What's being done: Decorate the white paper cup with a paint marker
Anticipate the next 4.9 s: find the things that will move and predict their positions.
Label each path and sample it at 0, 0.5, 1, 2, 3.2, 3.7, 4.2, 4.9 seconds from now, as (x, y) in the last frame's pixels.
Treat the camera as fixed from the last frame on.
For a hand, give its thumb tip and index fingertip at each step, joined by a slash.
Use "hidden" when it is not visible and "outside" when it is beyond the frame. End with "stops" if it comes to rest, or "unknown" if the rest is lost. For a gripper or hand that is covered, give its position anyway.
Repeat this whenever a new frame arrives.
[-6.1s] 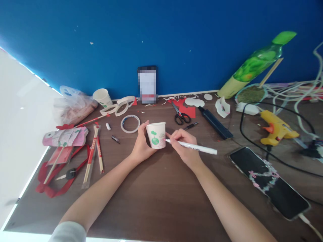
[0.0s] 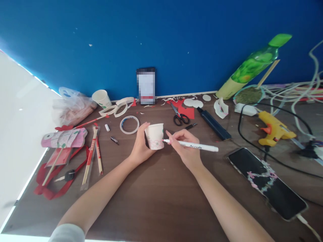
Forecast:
white acrylic paint marker: (191, 145) (187, 149) (190, 145) (188, 146) (192, 145) (191, 145) (188, 151) (186, 151)
right hand: (167, 137)/(173, 142) (162, 143)/(170, 146) (166, 137)/(171, 144) (165, 137)/(171, 144) (171, 136)/(175, 144) (176, 135)/(170, 139) (163, 144)/(169, 146) (163, 142)/(168, 145)

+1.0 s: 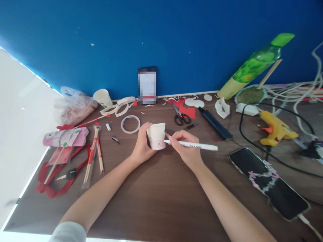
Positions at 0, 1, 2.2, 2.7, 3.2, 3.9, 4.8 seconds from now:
white acrylic paint marker: (191, 145) (189, 145) (194, 144) (193, 144) (189, 150) (188, 150) (193, 148)
right hand: (168, 137)/(172, 143) (167, 136)/(172, 144) (172, 136)/(177, 144) (177, 135)/(172, 138) (164, 143)/(170, 145) (164, 141)/(169, 144) (167, 141)/(173, 144)

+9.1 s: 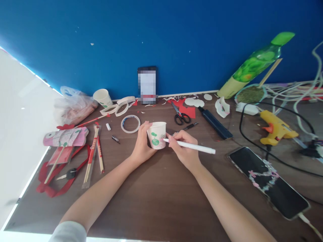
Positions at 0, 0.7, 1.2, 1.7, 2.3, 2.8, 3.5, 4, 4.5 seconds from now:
left hand: (162, 143)/(152, 124) (162, 144)/(150, 123) (161, 143)/(150, 121) (163, 143)/(151, 123) (162, 142)/(151, 122) (162, 143)/(151, 122) (163, 145)/(145, 122) (164, 145)/(152, 123) (164, 144)/(152, 124)
right hand: (168, 136)/(173, 145) (171, 135)/(178, 144) (173, 135)/(177, 135) (167, 141)/(174, 142) (165, 142)/(171, 144) (166, 139)/(173, 143) (172, 139)/(176, 142) (167, 140)/(174, 143) (167, 139)/(174, 143)

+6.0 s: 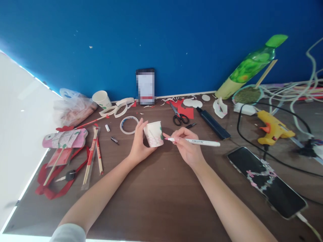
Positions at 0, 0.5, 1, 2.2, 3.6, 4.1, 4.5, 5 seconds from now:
white acrylic paint marker: (193, 142) (191, 143) (189, 147) (190, 145) (185, 151) (186, 149) (191, 147) (196, 140)
right hand: (173, 135)/(176, 139) (169, 135)/(173, 141) (165, 139)/(171, 146) (169, 136)/(174, 144) (162, 144)/(168, 145) (164, 142)/(170, 144) (166, 141)/(174, 143) (171, 135)/(177, 139)

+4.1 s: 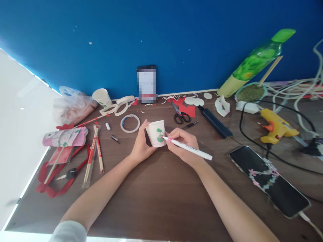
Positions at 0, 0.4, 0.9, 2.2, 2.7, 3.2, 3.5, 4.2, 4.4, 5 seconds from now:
white acrylic paint marker: (188, 148) (193, 146) (198, 138) (193, 145) (198, 141) (194, 145) (190, 147) (190, 145) (190, 145) (195, 143)
right hand: (165, 141)/(171, 143) (167, 139)/(175, 142) (173, 133)/(179, 137) (168, 135)/(176, 142) (174, 133)/(181, 141) (167, 140)/(172, 140) (165, 141)/(169, 141) (166, 138)/(170, 139) (166, 138)/(170, 139) (169, 136)/(174, 137)

